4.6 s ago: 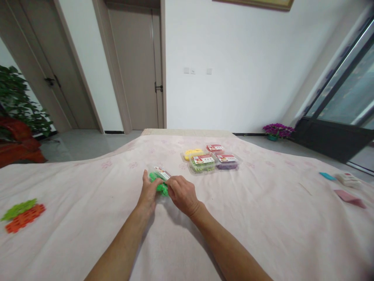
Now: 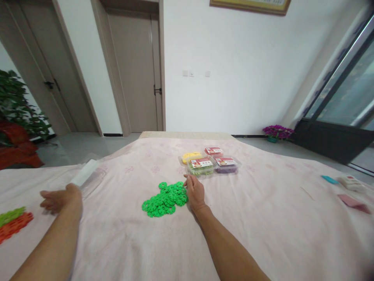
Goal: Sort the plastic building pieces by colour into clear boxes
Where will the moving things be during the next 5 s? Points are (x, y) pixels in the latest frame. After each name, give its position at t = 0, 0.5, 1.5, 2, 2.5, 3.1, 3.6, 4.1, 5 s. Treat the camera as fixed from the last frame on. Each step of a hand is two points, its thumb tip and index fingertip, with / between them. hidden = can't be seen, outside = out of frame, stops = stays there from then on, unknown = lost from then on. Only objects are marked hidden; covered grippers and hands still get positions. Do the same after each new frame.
clear plastic box (lime pieces): (201, 168) (201, 168) (175, 179) (161, 182) (155, 188) (160, 184) (154, 186) stops
clear labelled lid (lime pieces box): (201, 162) (202, 163) (175, 171) (163, 173) (156, 178) (159, 175) (155, 176) stops
bunch of lime square pieces: (201, 169) (198, 169) (175, 182) (160, 184) (155, 190) (160, 186) (154, 188) (154, 189) (152, 187)
left hand: (76, 187)/(47, 195) (127, 180)/(127, 171) (164, 189)/(160, 178) (156, 183)/(150, 173) (136, 175)/(144, 173) (148, 183)/(144, 170) (143, 178)/(144, 171) unknown
right hand: (190, 177)/(185, 177) (197, 175)/(194, 170) (196, 179)/(190, 169) (174, 185)/(172, 181) (173, 187)/(169, 183) (181, 178)/(178, 170) (172, 185)/(169, 182) (168, 187)/(167, 188) (164, 188)/(163, 189)

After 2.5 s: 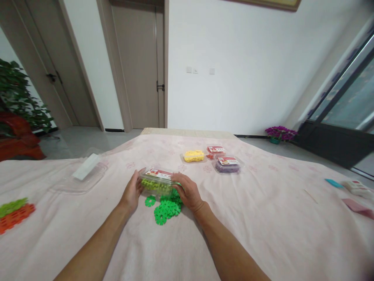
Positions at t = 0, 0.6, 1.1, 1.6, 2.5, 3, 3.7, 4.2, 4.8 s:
left hand: (138, 171)/(146, 170) (150, 180)/(145, 167) (145, 174)/(145, 167) unknown
right hand: (175, 185)/(171, 180) (184, 176)/(180, 168) (174, 182)/(171, 179) (170, 185)/(169, 185) (166, 186)/(165, 186) (164, 187)/(164, 188) (166, 186)/(165, 187) (169, 185)/(167, 183) (166, 186)/(165, 184)

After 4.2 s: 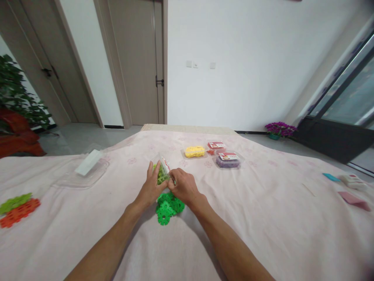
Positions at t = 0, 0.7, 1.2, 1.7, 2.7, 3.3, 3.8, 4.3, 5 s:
bunch of green round pieces: (168, 208) (168, 208) (168, 208) (168, 208) (168, 208) (168, 208) (168, 208) (168, 208) (175, 212)
clear plastic box (lime pieces): (162, 175) (161, 176) (157, 174) (153, 173) (150, 166) (151, 170) (137, 171) (133, 168) (127, 164)
clear labelled lid (lime pieces box): (165, 165) (164, 166) (167, 163) (182, 164) (182, 152) (164, 164) (140, 159) (136, 158) (130, 157)
bunch of lime square pieces: (162, 176) (160, 176) (157, 172) (154, 169) (171, 187) (171, 187) (171, 187) (170, 189) (172, 193)
right hand: (172, 179)/(169, 178) (169, 181)/(168, 179) (176, 177)/(172, 172) (195, 169)/(194, 163) (194, 169)/(192, 161) (179, 171)/(182, 157) (182, 167)/(178, 163) (177, 177)/(175, 172) (176, 178)/(175, 172)

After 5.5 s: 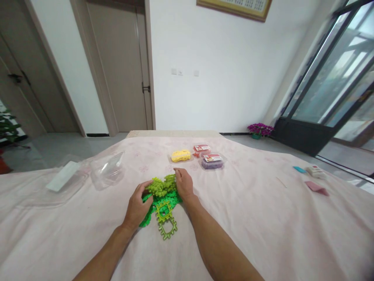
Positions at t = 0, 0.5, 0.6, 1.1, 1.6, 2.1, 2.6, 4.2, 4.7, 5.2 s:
bunch of lime square pieces: (163, 190) (162, 215) stops
clear plastic box (purple pieces): (212, 163) (212, 163) (212, 163) (211, 163) (159, 179) (160, 178) (157, 178) (147, 183) (147, 183) (150, 182)
clear labelled lid (purple pieces box): (212, 158) (212, 158) (212, 158) (211, 157) (161, 170) (160, 171) (156, 171) (148, 175) (149, 176) (152, 175)
bunch of purple square pieces: (212, 165) (212, 165) (212, 165) (192, 170) (157, 181) (160, 180) (157, 180) (146, 185) (146, 185) (149, 183)
left hand: (150, 195)/(152, 182) (144, 186)/(147, 182) (143, 187)/(146, 182) (141, 187)/(146, 182) (150, 191)/(144, 176) (155, 191)/(147, 178) (145, 186)/(144, 181) unknown
right hand: (177, 172)/(174, 169) (192, 161)/(190, 153) (196, 159)/(195, 150) (204, 163)/(201, 163) (164, 183)/(159, 177) (177, 166)/(174, 160) (180, 173)/(176, 157) (159, 186)/(158, 186) (159, 188)/(158, 189) (155, 191)/(157, 193)

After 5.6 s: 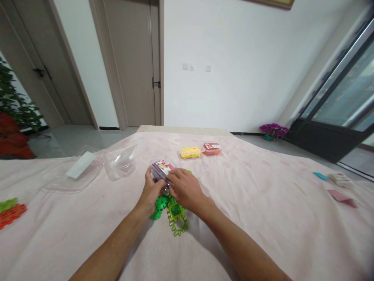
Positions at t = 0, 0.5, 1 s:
clear labelled lid (purple pieces box): (165, 168) (165, 168) (185, 157)
right hand: (171, 186)/(167, 180) (178, 181)/(170, 174) (191, 166)/(188, 161)

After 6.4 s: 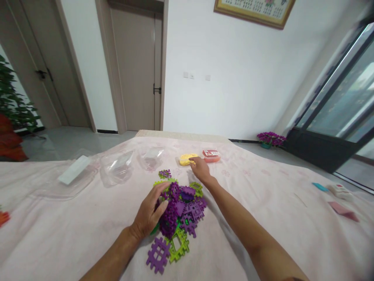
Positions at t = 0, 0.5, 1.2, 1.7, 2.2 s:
clear box of yellow pieces: (187, 159) (185, 162) (158, 184) (155, 185) (156, 188)
left hand: (166, 202)/(171, 185) (160, 194)/(165, 184) (163, 188)/(145, 170) (145, 180)/(147, 177) (144, 179)/(151, 178)
right hand: (190, 163)/(188, 160) (188, 163)/(187, 163) (166, 181)/(163, 181) (174, 180)/(171, 176) (174, 182)/(169, 181)

